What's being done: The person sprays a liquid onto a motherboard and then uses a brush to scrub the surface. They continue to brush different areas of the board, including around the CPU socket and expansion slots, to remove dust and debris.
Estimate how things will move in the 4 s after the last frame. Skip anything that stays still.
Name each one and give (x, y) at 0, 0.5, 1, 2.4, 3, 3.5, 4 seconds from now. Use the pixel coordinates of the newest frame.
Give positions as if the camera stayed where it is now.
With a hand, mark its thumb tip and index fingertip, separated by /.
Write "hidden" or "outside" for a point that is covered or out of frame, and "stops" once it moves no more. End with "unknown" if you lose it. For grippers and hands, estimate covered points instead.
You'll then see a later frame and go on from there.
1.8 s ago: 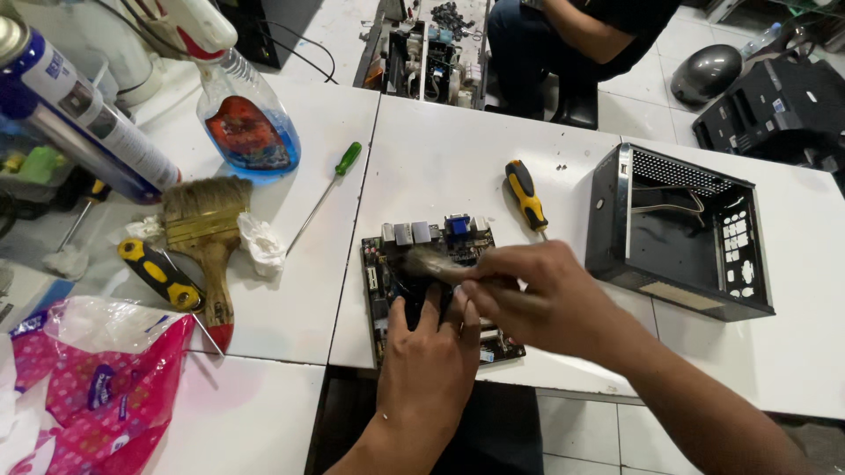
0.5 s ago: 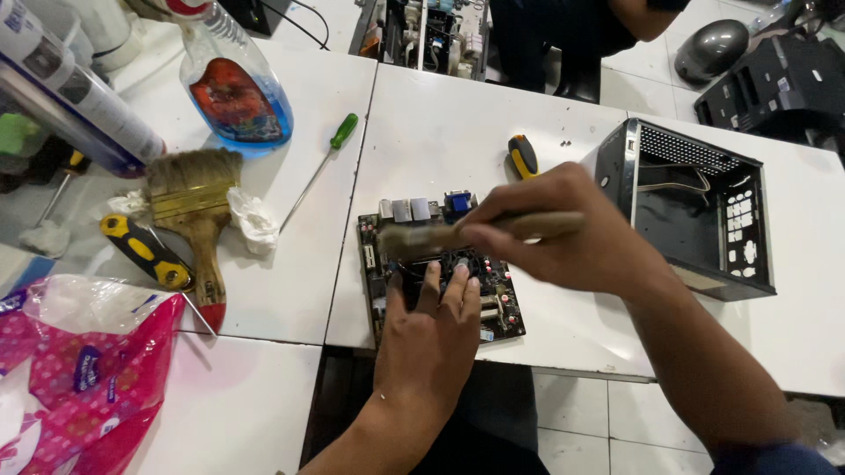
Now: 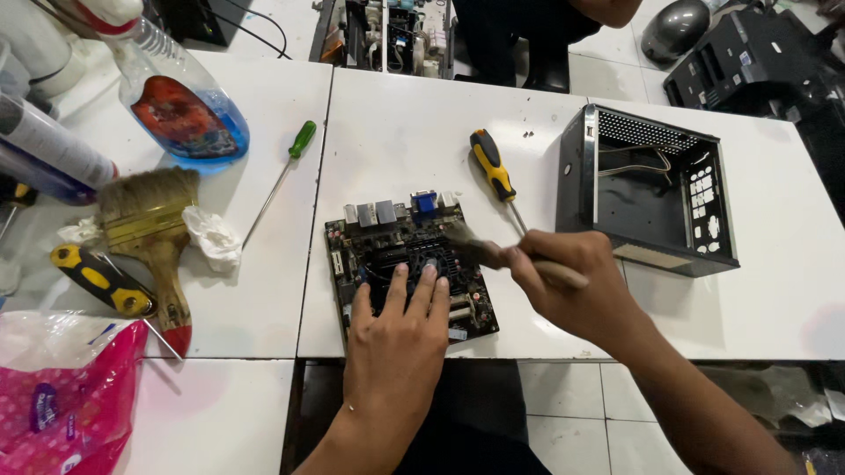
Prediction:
small wooden-handled paintbrush: (504, 257) (520, 269) (539, 214) (527, 252) (538, 284) (553, 306) (515, 262)
small black motherboard: (409, 277) (412, 275) (410, 274) (408, 279) (406, 275) (404, 282) (388, 280)
left hand: (426, 318)/(443, 279) (426, 323)/(445, 279) (426, 319)/(444, 280) (419, 328)/(441, 280) (425, 325)/(442, 278) (406, 297)/(407, 257) (425, 303)/(407, 248)
right hand: (510, 252)/(517, 275) (511, 259)/(513, 283) (545, 176)/(531, 211) (520, 217)/(520, 252) (528, 263)/(533, 297) (559, 307)/(555, 307) (518, 279)/(519, 267)

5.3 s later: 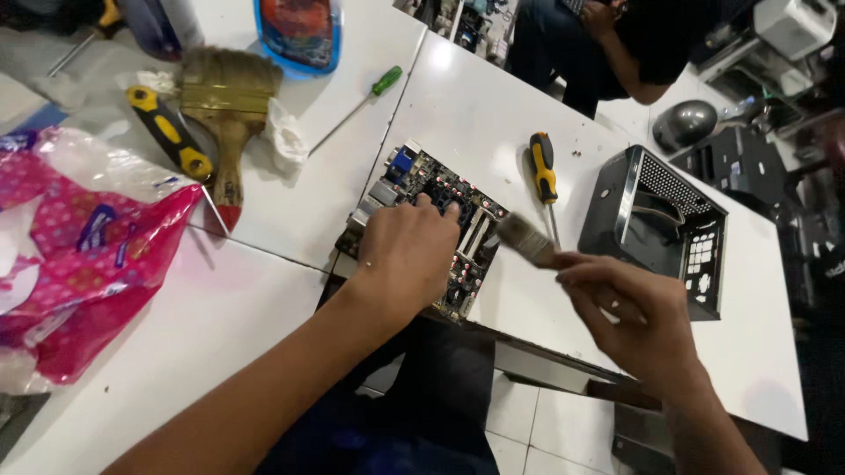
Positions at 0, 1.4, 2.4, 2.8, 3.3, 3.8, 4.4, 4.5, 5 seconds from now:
small wooden-handled paintbrush: (548, 256) (552, 151) (513, 154) (517, 145) (527, 184) (519, 194) (518, 220) (513, 227) (518, 199)
small black motherboard: (422, 231) (439, 213) (420, 190) stops
left hand: (429, 251)/(456, 207) (458, 250)/(459, 187) (445, 218)/(437, 167) (441, 220)/(437, 167) (445, 219)/(437, 166) (446, 219)/(437, 166) (437, 220)/(435, 163) stops
right hand: (562, 293)/(559, 285) (554, 148)/(556, 153) (506, 126)/(510, 172) (523, 120)/(508, 152) (507, 151)/(514, 195) (489, 188)/(530, 217) (478, 214)/(523, 234) (475, 219)/(500, 240) (496, 193)/(521, 222)

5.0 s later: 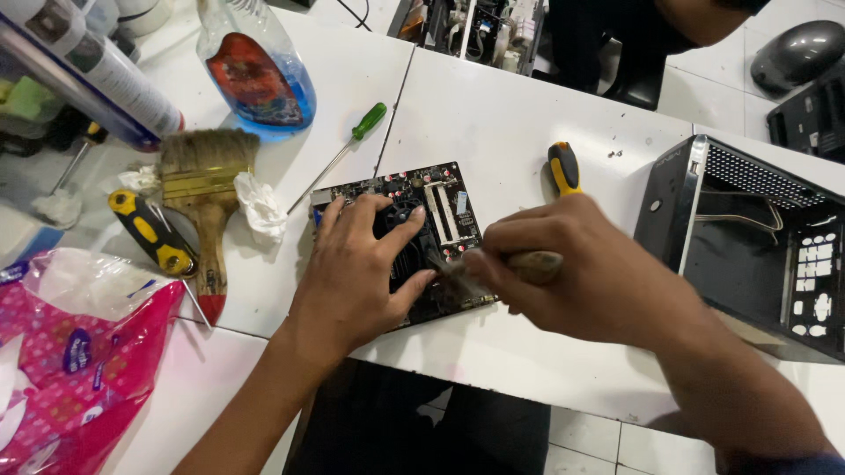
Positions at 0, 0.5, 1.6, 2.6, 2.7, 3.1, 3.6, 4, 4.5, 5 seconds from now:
small wooden-handled paintbrush: (495, 269) (499, 234) (548, 141) (535, 184) (536, 187) (515, 289) (482, 340) (525, 182) (497, 301) (540, 196)
small black motherboard: (403, 249) (408, 247) (422, 257) (423, 271) (426, 270) (411, 284) (420, 275) (427, 288) (433, 295) (437, 296)
left hand: (429, 276)/(421, 213) (426, 273)/(421, 211) (435, 287)/(441, 226) (441, 309)/(447, 240) (424, 276)/(429, 199) (386, 262)/(403, 231) (423, 325)/(417, 210) (410, 337)/(427, 230) (407, 343)/(432, 237) (404, 342)/(438, 238)
right hand: (463, 268)/(503, 296) (468, 207)/(485, 253) (546, 91)/(550, 146) (528, 170)/(533, 199) (536, 179)/(533, 196) (526, 266)/(533, 289) (484, 347)/(501, 360) (522, 146)/(537, 176) (501, 280)/(514, 295) (522, 186)/(552, 205)

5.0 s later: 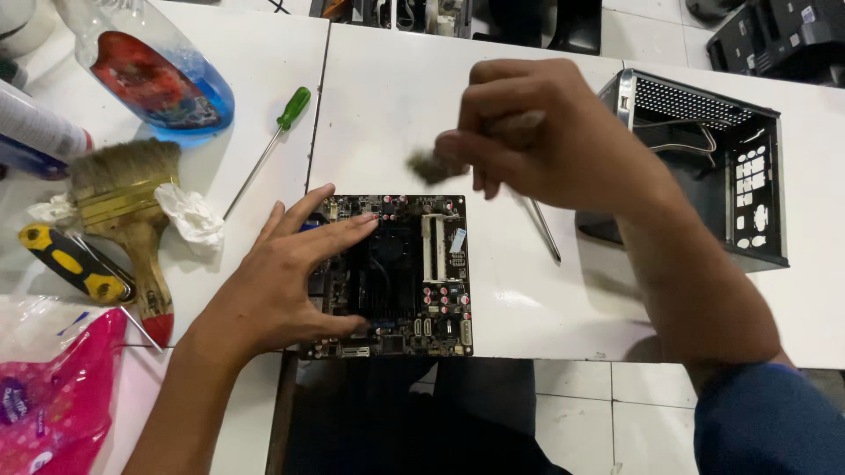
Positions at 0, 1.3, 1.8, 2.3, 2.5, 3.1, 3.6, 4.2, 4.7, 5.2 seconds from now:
small wooden-handled paintbrush: (456, 156) (440, 257) (453, 184) (377, 234) (440, 261) (453, 192) (398, 228) (411, 288) (426, 336) (411, 310)
small black motherboard: (388, 277) (360, 289) (357, 291) (345, 293) (340, 294) (351, 275) (362, 278) stops
left hand: (363, 329)/(377, 218) (321, 318)/(371, 262) (328, 302)/(369, 271) (396, 321)/(338, 276) (391, 320)/(331, 254) (372, 313)/(350, 233) (388, 310)/(367, 236) (387, 306)/(363, 273) (386, 305)/(357, 291) (388, 297)/(368, 270)
right hand: (435, 149)/(469, 163) (431, 271)/(444, 267) (442, 178)/(461, 176) (373, 266)/(378, 254) (392, 272)/(448, 289) (437, 187)/(466, 209) (392, 264)/(395, 234) (400, 283)/(424, 282) (415, 352)/(438, 346) (407, 311)/(417, 314)

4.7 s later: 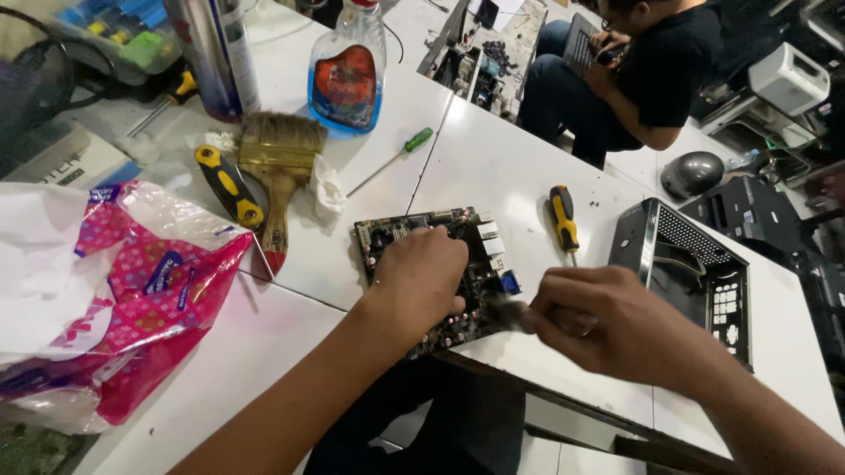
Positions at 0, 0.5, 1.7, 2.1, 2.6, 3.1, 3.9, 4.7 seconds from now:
small wooden-handled paintbrush: (531, 318) (526, 294) (569, 308) (580, 278) (573, 300) (551, 321) (541, 346) (518, 374)
left hand: (455, 307)/(437, 287) (457, 301)/(446, 275) (482, 299)/(454, 242) stops
right hand: (523, 326)/(534, 330) (524, 294)/(528, 300) (574, 321)/(588, 328) (581, 276)/(593, 287) (574, 296)/(589, 306) (554, 320)/(568, 333) (534, 367)/(582, 381) (511, 414)/(549, 414)

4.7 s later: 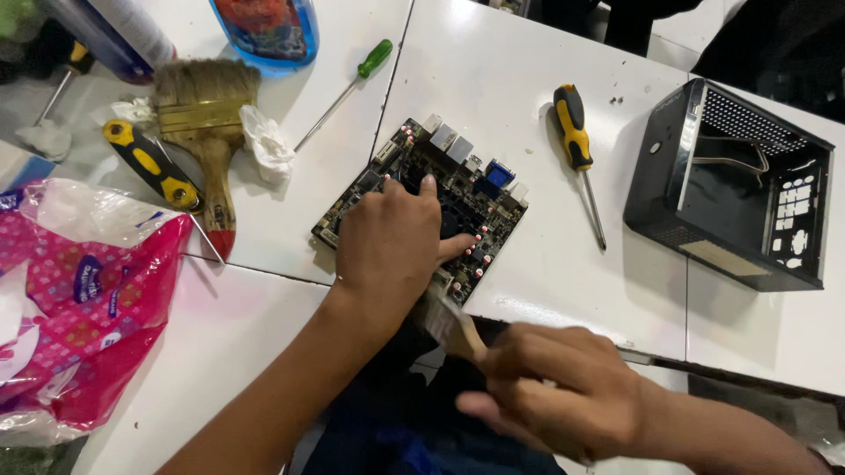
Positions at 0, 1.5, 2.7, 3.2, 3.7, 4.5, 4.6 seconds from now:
small wooden-handled paintbrush: (478, 351) (662, 212) (541, 165) (583, 181) (576, 233) (538, 269) (521, 254)
small black motherboard: (420, 218) (443, 212) (429, 206) stops
left hand: (472, 243)/(426, 182) (448, 299)/(473, 167) (443, 264)/(464, 177) (439, 260)/(462, 168) (445, 254)/(462, 165) (451, 244)/(456, 163) (453, 244)/(456, 165)
right hand: (466, 401)/(515, 395) (638, 236)/(668, 239) (497, 174)/(534, 187) (531, 190)/(579, 194) (532, 256)/(578, 252) (529, 307)/(534, 295) (507, 290)/(515, 281)

